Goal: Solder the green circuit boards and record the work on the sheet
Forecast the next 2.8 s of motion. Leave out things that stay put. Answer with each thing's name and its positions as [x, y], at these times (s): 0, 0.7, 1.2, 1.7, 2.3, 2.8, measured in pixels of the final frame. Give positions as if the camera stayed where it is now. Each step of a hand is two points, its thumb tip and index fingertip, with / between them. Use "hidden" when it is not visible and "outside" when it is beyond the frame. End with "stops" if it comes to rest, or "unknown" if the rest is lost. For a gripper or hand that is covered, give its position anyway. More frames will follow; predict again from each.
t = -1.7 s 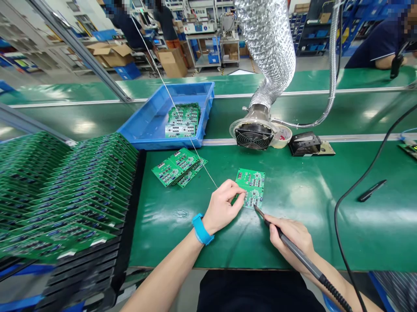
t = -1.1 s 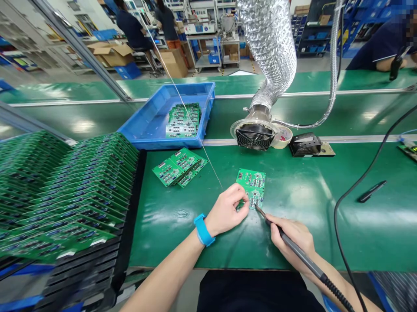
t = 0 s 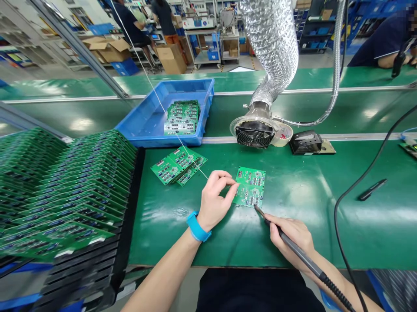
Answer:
soldering iron: [291, 245] [310, 198] [293, 171] [310, 173] [306, 169] [304, 168]
solder wire: [184, 146] [186, 140] [226, 149] [226, 149] [212, 150] [207, 152]
left hand: [236, 184]/[237, 188] [235, 184]/[236, 186] [237, 186]/[236, 179] [231, 177]/[233, 172] [240, 175]/[242, 180] [260, 209]/[261, 173]
right hand: [274, 222]/[265, 218] [294, 181]/[286, 174] [286, 156]/[284, 149] [296, 158]/[288, 157] [293, 158]/[285, 158] [292, 158]/[284, 157]

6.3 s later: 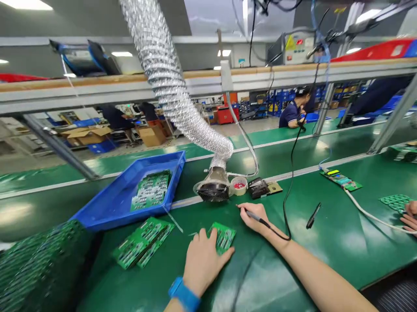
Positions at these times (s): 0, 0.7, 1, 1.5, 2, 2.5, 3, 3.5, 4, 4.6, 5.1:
soldering iron: [255, 217] [253, 219] [240, 231] [254, 221] [256, 220] [255, 222] [256, 221] [256, 222] [249, 232] [249, 235] [247, 237]
solder wire: [173, 219] [170, 210] [173, 208] [174, 202] [174, 205] [177, 206] [178, 205] [174, 206] [175, 204] stops
left hand: [231, 246]/[217, 233] [197, 228]/[198, 232] [220, 225]/[224, 229] [206, 215]/[208, 218] [210, 220]/[209, 224] [212, 221]/[213, 225] [214, 222]/[214, 227] [208, 222]/[208, 226] [209, 224]/[209, 228] [210, 225]/[209, 229] [212, 227]/[212, 231]
right hand: [244, 208]/[238, 208] [237, 210]/[232, 210] [226, 222]/[223, 220] [239, 214]/[237, 218] [241, 214]/[236, 220] [239, 217]/[234, 222] [240, 217]/[235, 222] [241, 216]/[235, 221] [234, 225]/[227, 229] [234, 228]/[227, 232] [232, 230]/[225, 234]

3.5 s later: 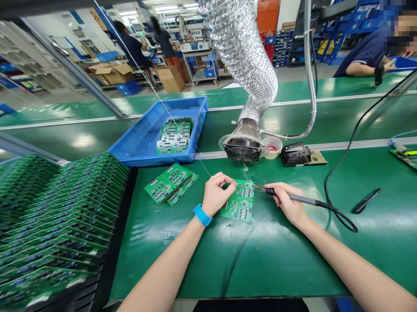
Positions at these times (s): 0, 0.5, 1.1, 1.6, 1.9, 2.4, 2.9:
soldering iron: [295, 197] [285, 207] [284, 209] [281, 211] [282, 212] [284, 216] [284, 216]
left hand: [234, 182]/[234, 187] [235, 184]/[234, 188] [236, 186]/[235, 190] [238, 189]/[237, 193] [238, 188]/[237, 192] [240, 191]/[238, 196] [239, 187]/[236, 193]
right hand: [276, 186]/[266, 189] [266, 194]/[256, 196] [266, 197]/[256, 198] [263, 198]/[254, 200] [264, 199]/[254, 200] [265, 202]/[255, 204] [264, 202]/[254, 204]

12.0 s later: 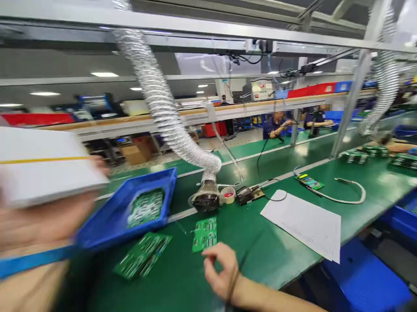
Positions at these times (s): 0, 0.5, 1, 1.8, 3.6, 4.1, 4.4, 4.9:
rubber-banded stack of white paper slips: hidden [234, 241] [240, 257] [234, 271] hidden hidden hidden hidden
single white paper slip: hidden hidden hidden [238, 290] [241, 298] [293, 217] [294, 221] [257, 226]
printed record sheets: [305, 222] [305, 222] [305, 222] [305, 222] [305, 222] [308, 221] [302, 225] [276, 238]
right hand: [206, 260]/[203, 255] [246, 279]/[238, 258] [252, 291]/[244, 276] [245, 290]/[250, 294] [261, 311]/[254, 310] [290, 229]/[289, 222] [306, 222]/[309, 215] [303, 198]/[305, 195]

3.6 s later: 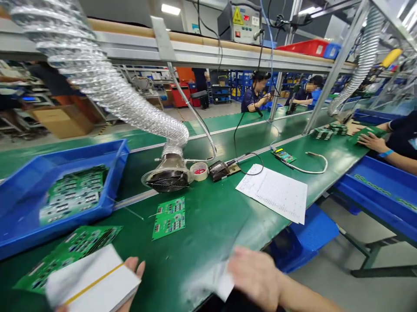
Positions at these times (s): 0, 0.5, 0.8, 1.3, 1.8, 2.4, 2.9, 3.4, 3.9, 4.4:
single white paper slip: [214, 279] [271, 190] [270, 193] [233, 201] hidden hidden hidden hidden hidden hidden
printed record sheets: [274, 192] [283, 191] [276, 195] [252, 209] [252, 206] stops
black pen: hidden hidden hidden [286, 162] [280, 159] [250, 207] [260, 184] [246, 189] [241, 191] [241, 191]
right hand: [235, 288]/[228, 286] [267, 202]/[266, 195] [281, 193]/[284, 186] [281, 171]/[283, 169] [282, 161]/[285, 162] [240, 208]/[239, 216] [249, 185]/[247, 188] [233, 190]/[238, 197] [228, 191]/[235, 198] [230, 191]/[236, 199]

